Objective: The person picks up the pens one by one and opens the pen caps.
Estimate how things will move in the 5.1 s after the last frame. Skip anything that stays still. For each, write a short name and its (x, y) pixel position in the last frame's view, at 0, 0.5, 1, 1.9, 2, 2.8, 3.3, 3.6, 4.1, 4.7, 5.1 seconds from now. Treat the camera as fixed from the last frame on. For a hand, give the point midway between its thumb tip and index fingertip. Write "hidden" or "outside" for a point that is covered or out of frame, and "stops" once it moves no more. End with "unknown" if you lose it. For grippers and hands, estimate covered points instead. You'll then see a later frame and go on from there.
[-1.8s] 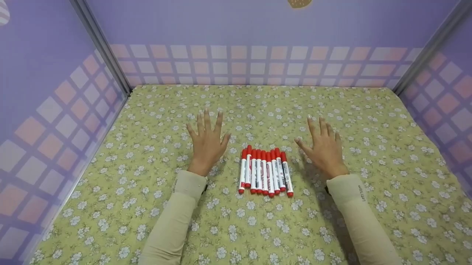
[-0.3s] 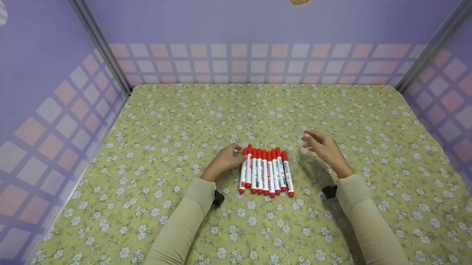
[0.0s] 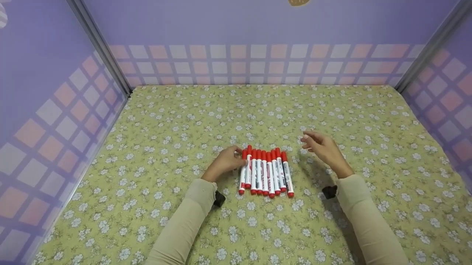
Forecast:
white marker with red end: (243, 174) (243, 173) (239, 172) (235, 169) (235, 169) (235, 154) (243, 139) (249, 137) (255, 139) (257, 143) (262, 146)
red marker cap: (244, 155) (244, 154) (242, 153) (240, 150) (240, 149) (251, 138) (259, 130) (264, 134) (272, 138) (275, 144) (274, 145)
left hand: (243, 154) (242, 155) (241, 154) (238, 151) (238, 150) (246, 139) (252, 130) (257, 134) (264, 138) (269, 144) (270, 144)
right hand: (300, 131) (300, 133) (300, 135) (299, 136) (299, 135) (293, 132) (284, 128) (279, 127) (271, 135) (269, 144) (269, 145)

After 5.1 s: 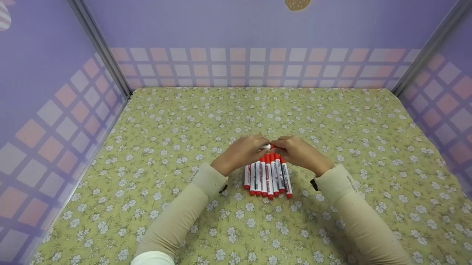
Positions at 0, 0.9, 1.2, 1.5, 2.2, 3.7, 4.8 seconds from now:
white marker with red end: (261, 147) (263, 148) (263, 147) (259, 147) (241, 142) (180, 135) (160, 145)
red marker cap: (273, 146) (274, 146) (276, 146) (277, 145) (281, 143) (283, 142) (285, 145)
left hand: (268, 146) (269, 145) (267, 145) (263, 144) (247, 141) (184, 130) (161, 141)
right hand: (268, 146) (270, 146) (272, 146) (273, 146) (276, 143) (279, 142) (280, 145)

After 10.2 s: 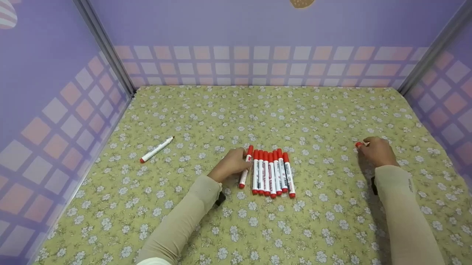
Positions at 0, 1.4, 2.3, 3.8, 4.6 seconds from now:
white marker with red end: (246, 169) (246, 149) (255, 148) (262, 154) (262, 153)
red marker cap: (250, 150) (261, 143) (270, 146) (271, 153) (271, 152)
left hand: (247, 159) (253, 144) (261, 145) (268, 149) (267, 151)
right hand: (357, 141) (329, 130) (284, 136) (267, 153) (267, 151)

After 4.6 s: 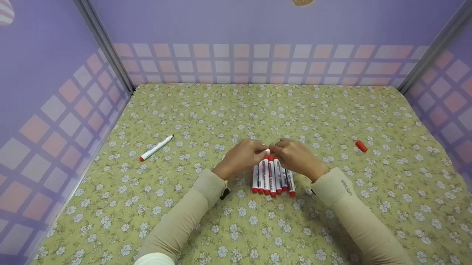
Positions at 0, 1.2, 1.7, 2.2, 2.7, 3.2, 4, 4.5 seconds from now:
white marker with red end: (263, 152) (258, 148) (248, 144) (231, 141) (205, 138) (185, 136) (164, 135) (161, 137)
left hand: (267, 149) (260, 145) (250, 142) (233, 140) (208, 134) (188, 132) (164, 132) (157, 134)

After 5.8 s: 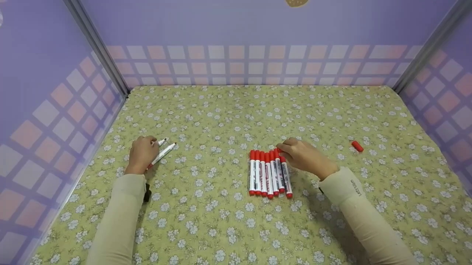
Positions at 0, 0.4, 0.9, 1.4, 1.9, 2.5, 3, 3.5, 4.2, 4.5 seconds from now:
white marker with red end: (156, 146) (147, 154) stops
red marker cap: (279, 150) (290, 141) (315, 134) (334, 132) (349, 134) (360, 138) (364, 143) (364, 147) stops
left hand: (155, 138) (166, 135) (191, 135) (217, 141) (237, 149) (247, 153) (250, 157) (252, 159) (250, 157) (248, 156)
right hand: (275, 149) (286, 140) (309, 133) (330, 132) (344, 133) (357, 138) (360, 143) (360, 147) stops

